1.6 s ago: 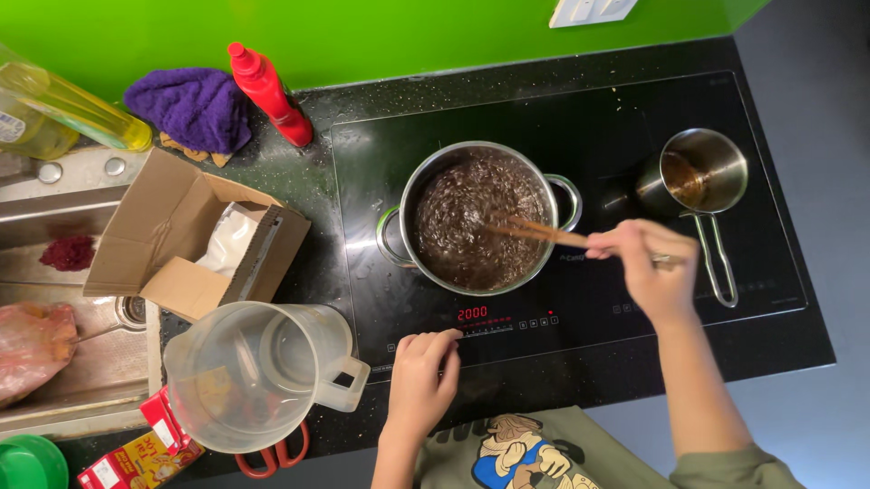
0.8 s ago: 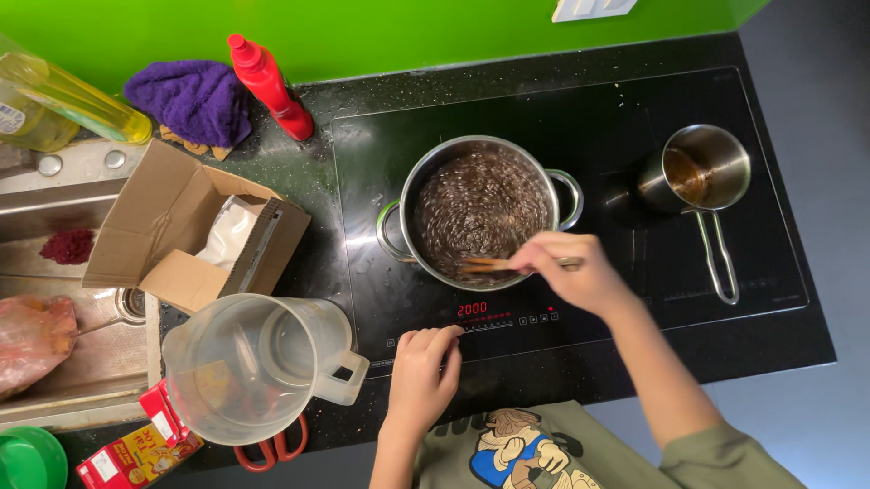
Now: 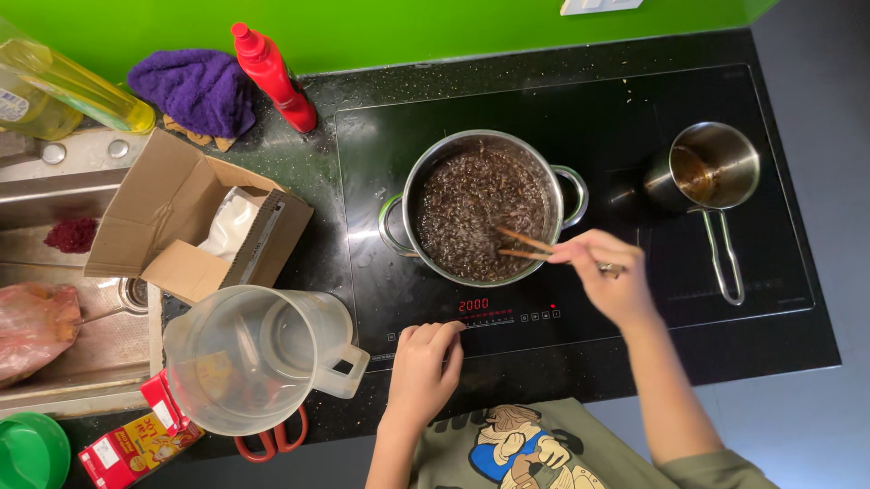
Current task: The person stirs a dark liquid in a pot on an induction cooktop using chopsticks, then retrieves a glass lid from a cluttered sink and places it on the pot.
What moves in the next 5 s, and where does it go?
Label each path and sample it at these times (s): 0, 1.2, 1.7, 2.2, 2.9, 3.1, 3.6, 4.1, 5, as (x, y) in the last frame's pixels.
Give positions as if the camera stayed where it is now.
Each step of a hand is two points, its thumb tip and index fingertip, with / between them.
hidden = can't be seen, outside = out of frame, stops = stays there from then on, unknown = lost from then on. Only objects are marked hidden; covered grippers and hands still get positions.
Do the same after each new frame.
pair of wooden chopsticks: (557, 254) (541, 246) (540, 267) (533, 276) (523, 284) (524, 284) (523, 283) (523, 283) (583, 278)
left hand: (457, 343)/(461, 328) (446, 336)/(450, 322) (443, 331)/(447, 316) (452, 338)/(456, 324) (460, 344)/(464, 329) stops
right hand: (567, 246)/(554, 253) (566, 237)/(550, 241) (540, 288)/(553, 271) (535, 296)/(548, 277) (526, 306)/(536, 290) (529, 306)/(539, 289) (529, 306)/(539, 288) (529, 306)/(539, 289) (610, 291)/(619, 281)

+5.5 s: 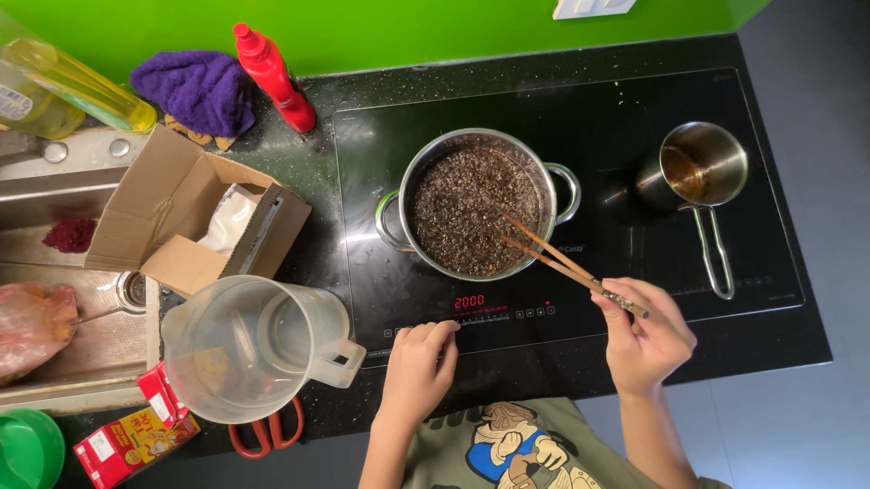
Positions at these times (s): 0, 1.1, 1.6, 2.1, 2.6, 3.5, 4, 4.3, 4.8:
pair of wooden chopsticks: (571, 269) (523, 272) (390, 256) (390, 256) (390, 256) (390, 256) (459, 310) (474, 282) (493, 340)
left hand: (452, 342)/(456, 329) (451, 344)/(455, 331) (446, 369)/(449, 355) (346, 418)/(343, 405) (283, 456)/(279, 445) (382, 398)/(385, 375) (406, 393)/(413, 370) stops
right hand: (603, 289)/(612, 277) (534, 291)/(541, 281) (557, 359)/(592, 345) (362, 425)/(349, 422) (305, 455)/(291, 449) (477, 346)/(517, 313) (462, 308)/(466, 289) (469, 263)/(475, 247) (502, 311)/(488, 302)

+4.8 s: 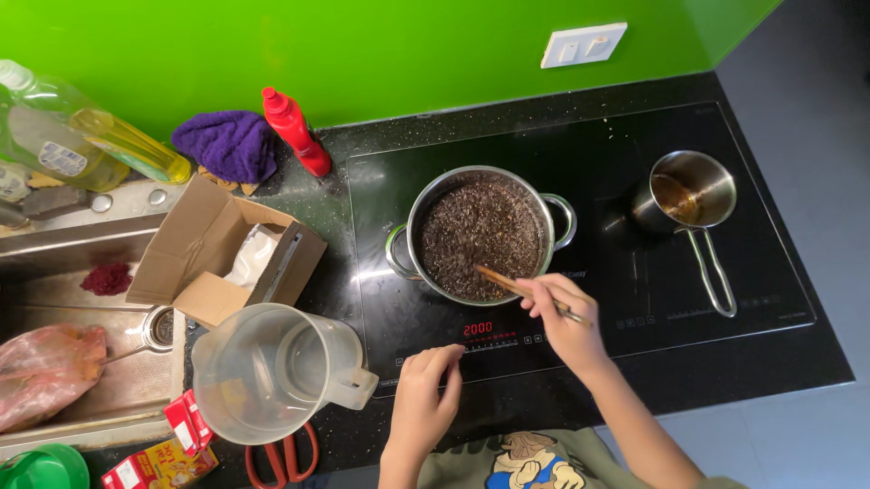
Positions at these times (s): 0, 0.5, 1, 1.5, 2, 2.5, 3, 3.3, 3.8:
pair of wooden chopsticks: (533, 295) (571, 264) (515, 242) (527, 290) (540, 234) (504, 264) (560, 286) (545, 287) (549, 291)
right hand: (537, 285)/(522, 281) (580, 259)/(580, 258) (511, 241)/(506, 233) (532, 282)/(520, 285) (552, 226)/(549, 230) (515, 247)/(497, 254) (566, 271)/(557, 283) (555, 283)/(547, 287) (544, 305)/(540, 299)

